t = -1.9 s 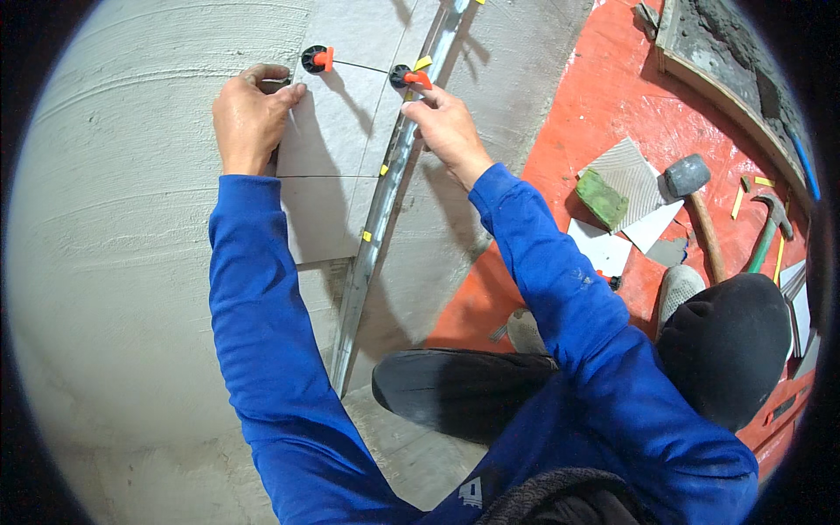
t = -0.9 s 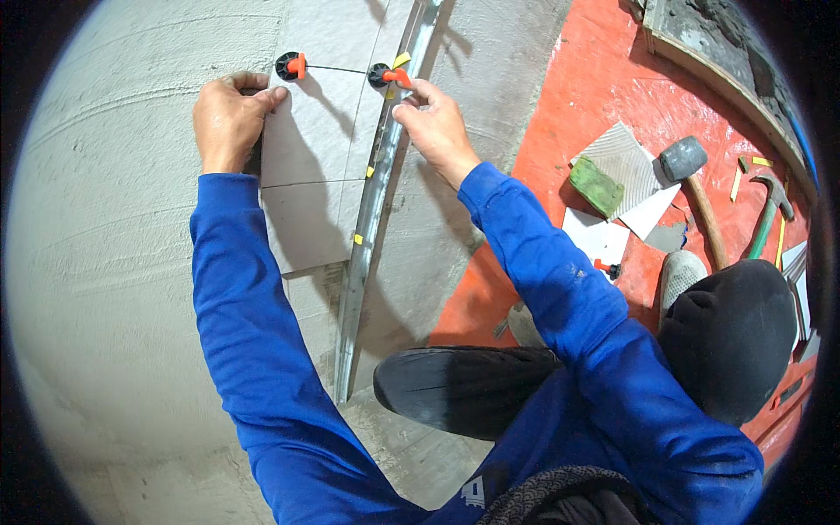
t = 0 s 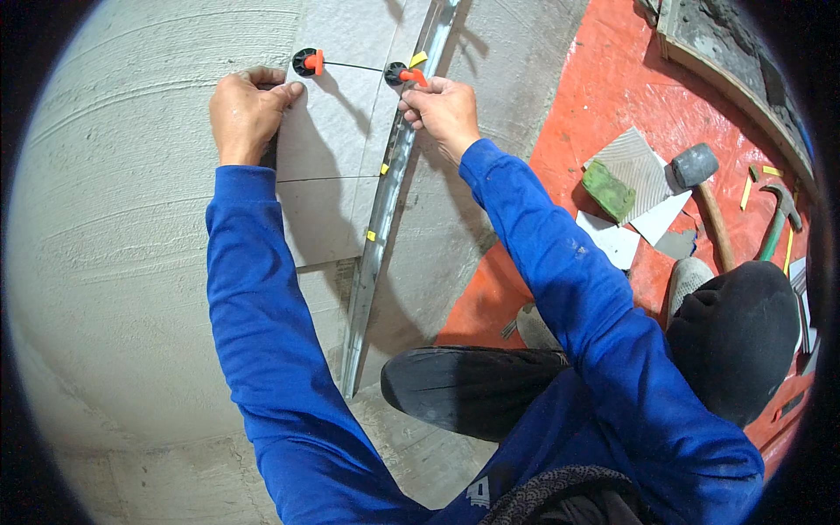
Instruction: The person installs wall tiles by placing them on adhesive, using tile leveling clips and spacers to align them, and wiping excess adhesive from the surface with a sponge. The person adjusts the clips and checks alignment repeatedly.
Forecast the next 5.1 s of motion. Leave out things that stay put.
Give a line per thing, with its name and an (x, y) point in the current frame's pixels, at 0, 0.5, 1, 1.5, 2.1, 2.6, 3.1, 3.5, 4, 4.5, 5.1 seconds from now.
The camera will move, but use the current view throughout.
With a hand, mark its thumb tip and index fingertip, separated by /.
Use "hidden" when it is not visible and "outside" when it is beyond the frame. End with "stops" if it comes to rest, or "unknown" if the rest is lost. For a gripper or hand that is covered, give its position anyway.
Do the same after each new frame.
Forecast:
left hand: (297, 87)/(278, 80) (295, 86)/(277, 79) (293, 87)/(277, 79) (295, 86)/(278, 82) (275, 103)/(253, 95) (424, 193)/(399, 178) (397, 95)/(432, 82) (402, 88)/(430, 79) (400, 177)/(350, 173) (412, 183)/(352, 172) (415, 192)/(382, 162)
right hand: (405, 96)/(405, 94) (403, 97)/(404, 94) (401, 94)/(402, 92) (402, 99)/(412, 97) (424, 139)/(427, 134) (448, 94)/(449, 90) (429, 76)/(437, 64) (426, 76)/(432, 68) (438, 66)/(447, 56) (397, 124)/(388, 105) (336, 173)/(335, 161)

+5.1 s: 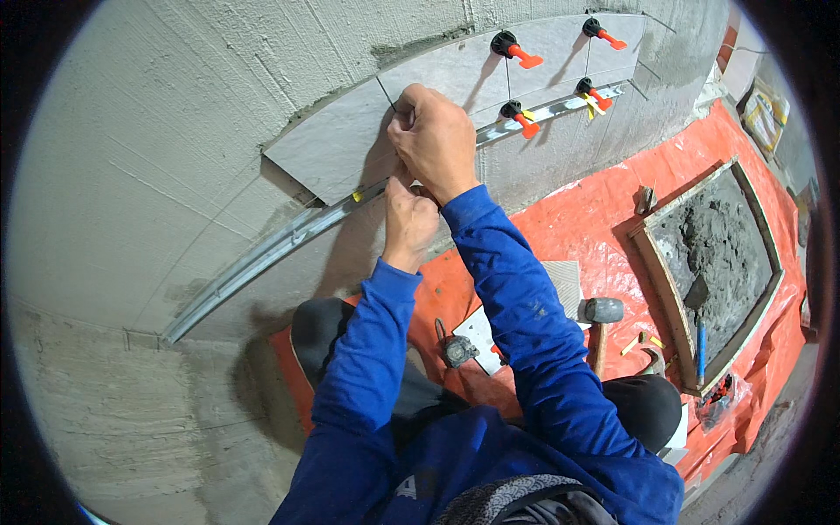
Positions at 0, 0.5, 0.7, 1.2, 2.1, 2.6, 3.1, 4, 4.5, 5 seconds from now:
left hand: (432, 192)/(420, 147) (427, 191)/(417, 152) (426, 191)/(418, 151) (481, 162)/(474, 150) (494, 101)/(513, 114) (498, 104)/(513, 118) (500, 103)/(512, 118) (496, 102)/(513, 114) (491, 103)/(515, 119) (493, 104)/(508, 115)
right hand: (397, 120)/(406, 111) (397, 121)/(408, 113) (397, 120)/(407, 113) (544, 129)/(546, 135) (519, 131)/(527, 122) (515, 136)/(529, 126) (514, 134)/(526, 126) (517, 122)/(522, 124) (524, 121)/(511, 132) (523, 123)/(519, 143)

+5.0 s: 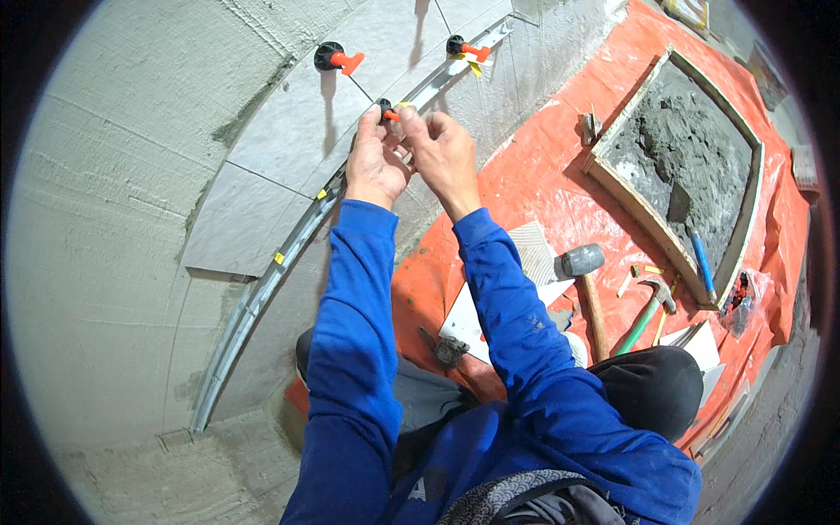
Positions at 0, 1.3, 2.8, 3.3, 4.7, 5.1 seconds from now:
right hand: (401, 117)/(411, 136) (397, 119)/(404, 119) stops

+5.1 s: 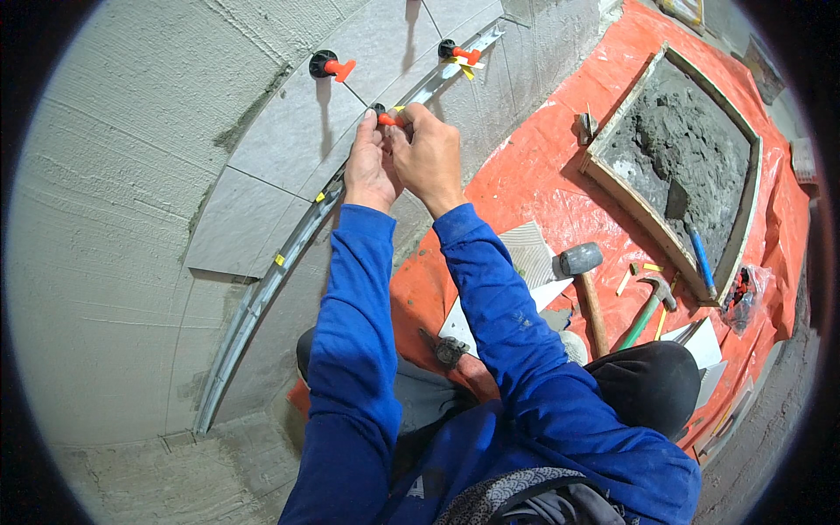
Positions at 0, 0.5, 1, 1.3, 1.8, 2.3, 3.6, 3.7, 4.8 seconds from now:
left hand: (365, 113)/(388, 112) (355, 134)/(389, 140) (258, 254)/(263, 252) (219, 299)/(225, 299) (218, 284)/(217, 288) (233, 271)/(234, 282) (242, 277)/(241, 282) (244, 279)/(242, 287) (366, 350)/(356, 352)
right hand: (392, 126)/(401, 126) (421, 120)/(433, 113) (438, 80)/(439, 79) (415, 126)/(410, 127) (429, 113)/(425, 113) (363, 155)/(361, 151) (314, 226)/(315, 227) (314, 227)/(317, 230) (633, 272)/(640, 269)

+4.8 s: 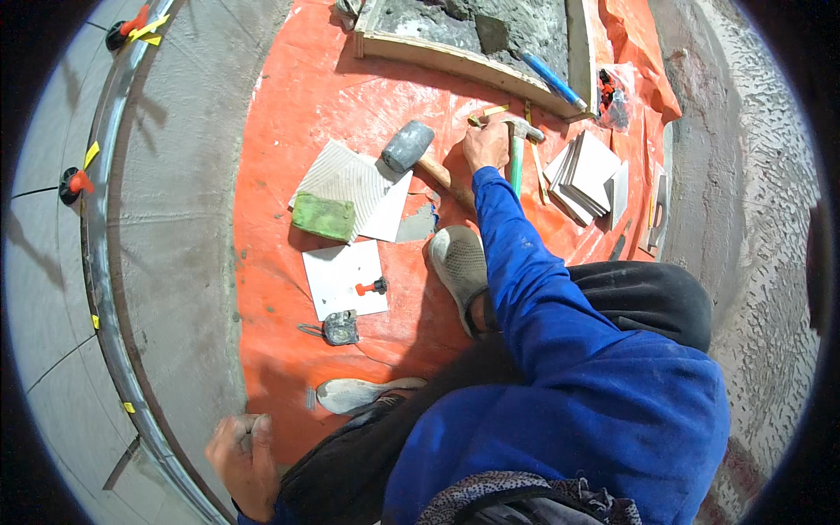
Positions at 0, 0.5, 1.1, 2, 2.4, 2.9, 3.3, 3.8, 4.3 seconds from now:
small yellow tile spacer: (475, 122) (409, 88) (130, 388) (251, 391) (220, 398) (222, 405) (144, 347) (105, 342) (106, 349)
left hand: (263, 421)/(258, 428) (284, 434)/(273, 418) (266, 461)/(208, 424) (262, 402)/(246, 389) (212, 401)/(209, 391) (213, 411)/(206, 399) (157, 350)/(166, 341) (116, 350)/(140, 324) (112, 353)/(134, 327)
right hand: (475, 126)/(481, 118) (420, 91)/(418, 83) (148, 344)/(141, 307) (254, 389)/(255, 377) (227, 400)/(217, 383) (233, 391)/(231, 381) (154, 321)/(159, 320) (111, 322)/(116, 322) (104, 329)/(111, 326)

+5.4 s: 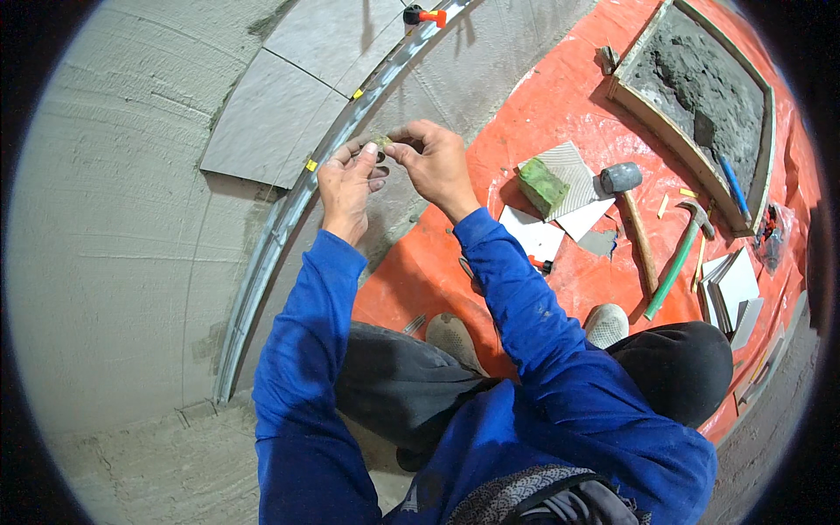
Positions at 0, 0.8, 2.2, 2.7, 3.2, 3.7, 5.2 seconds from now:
small yellow tile spacer: (383, 143) (392, 144) (357, 112) (355, 113) (349, 111) (348, 112) (346, 120)
left hand: (374, 145)/(373, 139) (378, 143)/(387, 146) (340, 136)/(364, 142) (334, 125)/(369, 133) (332, 126)/(366, 133) (331, 125)/(365, 133) (350, 133)/(371, 143)
right hand: (392, 149)/(391, 134) (393, 158)/(398, 154) (359, 117)/(358, 115) (357, 115)/(358, 116) (350, 112)/(350, 116) (351, 114)/(354, 116) (365, 121)/(371, 119)

